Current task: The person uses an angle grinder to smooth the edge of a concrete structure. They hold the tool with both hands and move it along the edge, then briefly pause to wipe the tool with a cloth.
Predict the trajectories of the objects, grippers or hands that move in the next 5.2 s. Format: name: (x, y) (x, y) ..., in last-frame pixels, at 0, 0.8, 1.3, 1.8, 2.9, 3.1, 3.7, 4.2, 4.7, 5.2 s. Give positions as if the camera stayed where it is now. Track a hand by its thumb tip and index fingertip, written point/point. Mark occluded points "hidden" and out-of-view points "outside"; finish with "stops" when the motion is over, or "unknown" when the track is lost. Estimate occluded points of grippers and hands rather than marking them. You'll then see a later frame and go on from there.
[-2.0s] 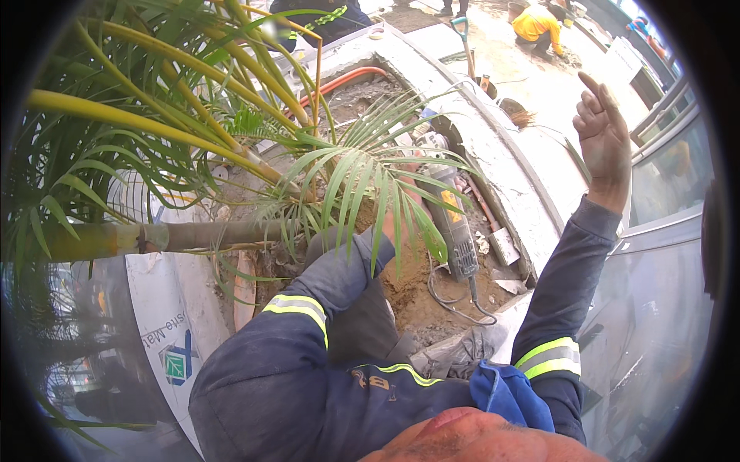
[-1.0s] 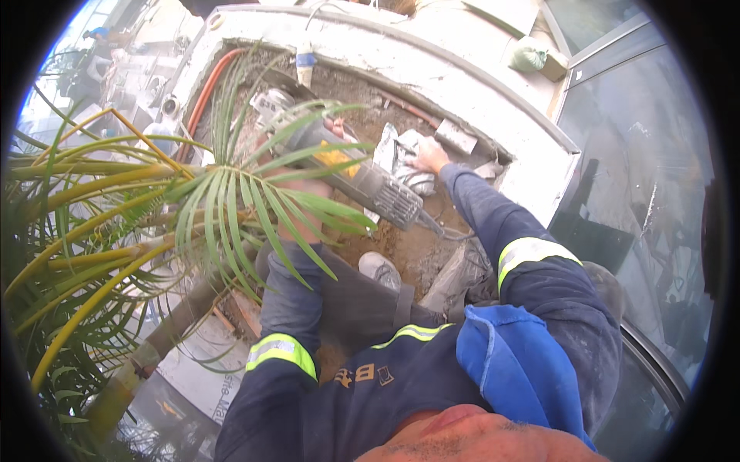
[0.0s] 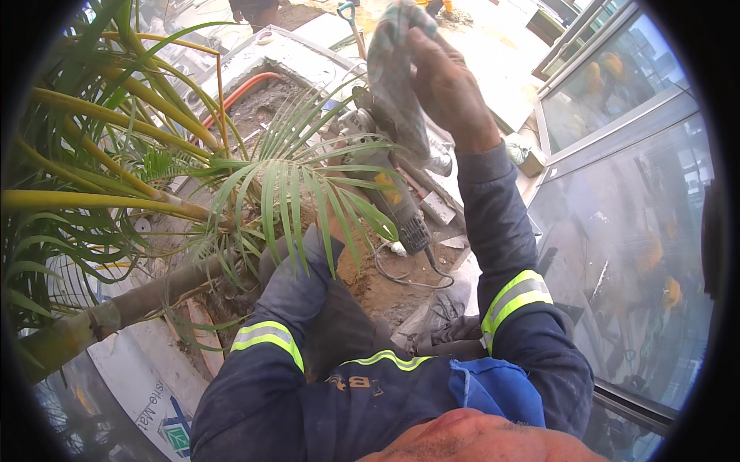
grey angle grinder: (385, 185) (424, 212) (408, 211) (465, 226) (581, 249) (583, 260) (575, 242) (575, 225) (551, 225) (491, 166)
checkered cloth: (395, 79) (477, 217) (542, 191) (516, 206) (570, 182) (610, 190) (573, 186) (588, 177) (603, 137) (584, 145)
left hand: (334, 140)/(375, 144) (386, 158)/(435, 171) (377, 158)/(419, 173) (468, 220)/(470, 201) (590, 230)/(594, 211) (595, 239)/(602, 220) (584, 227)/(588, 212) (583, 214)/(576, 209) (527, 177)/(558, 193) (421, 95)/(499, 109)
right hand: (416, 44)/(391, 31) (481, 196)/(473, 189) (542, 217)/(525, 204) (509, 187)/(482, 185) (604, 227)/(606, 183) (608, 231)/(603, 183) (600, 227)/(604, 198) (595, 201)/(588, 174) (584, 139)/(556, 112) (610, 121)/(612, 114)

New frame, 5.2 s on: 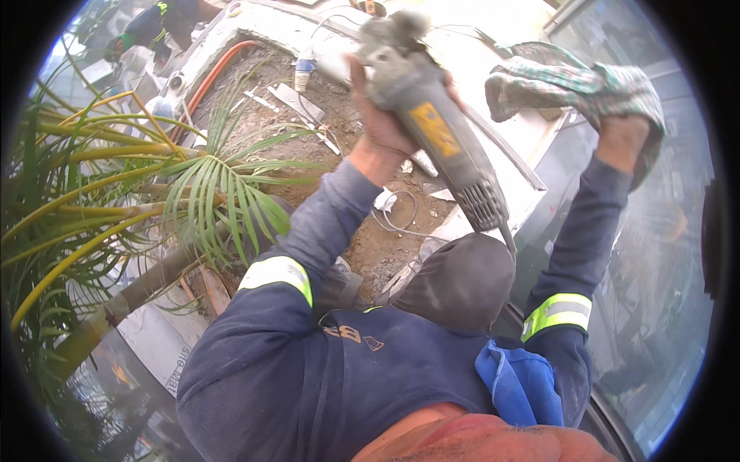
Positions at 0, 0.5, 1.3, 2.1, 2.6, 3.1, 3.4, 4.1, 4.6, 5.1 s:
grey angle grinder: (430, 125) (349, 161) (370, 143) (351, 143) (353, 140) (320, 155) (345, 146) (376, 166) stops
checkered cloth: (578, 92) (454, 145) (424, 138) stops
left hand: (334, 60)/(431, 55) (280, 127)/(337, 114) (321, 127)/(375, 123) (305, 125)/(360, 124) (307, 126)/(367, 124) (281, 137)/(346, 117) (302, 121)/(361, 119) (359, 132)/(395, 145) (354, 130)/(398, 139) (359, 135)/(402, 146)
right hand: (612, 63)/(616, 55) (470, 132)/(475, 131) (377, 192)/(395, 171) (371, 196)/(387, 175) (381, 201)/(392, 172) (376, 171)/(377, 140) (383, 147)/(385, 116) (382, 125)/(384, 109) (384, 126)/(384, 110) (392, 135)/(383, 118)

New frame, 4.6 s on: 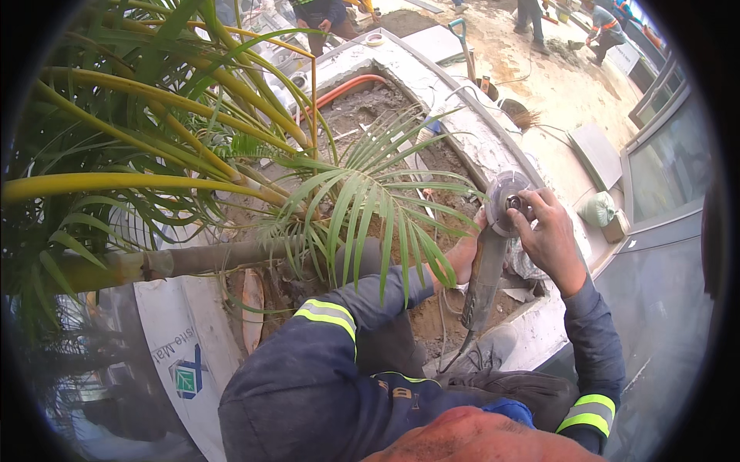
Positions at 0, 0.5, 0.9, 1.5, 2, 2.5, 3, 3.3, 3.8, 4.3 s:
left hand: (480, 207)/(510, 230) (483, 214)/(511, 237) (480, 211)/(510, 237) (477, 212)/(510, 240) (481, 215)/(513, 239) (482, 216)/(513, 244) (478, 216)/(509, 242) (467, 219)/(501, 249) (463, 206)/(501, 229) (461, 209)/(499, 234)
right hand: (517, 216)/(520, 201) (521, 226)/(518, 208) (521, 226)/(518, 205) (511, 227)/(510, 207) (511, 228)/(515, 208) (513, 229)/(518, 212) (512, 228)/(519, 201) (507, 137)/(515, 120) (498, 273)/(511, 258) (492, 280)/(504, 263)

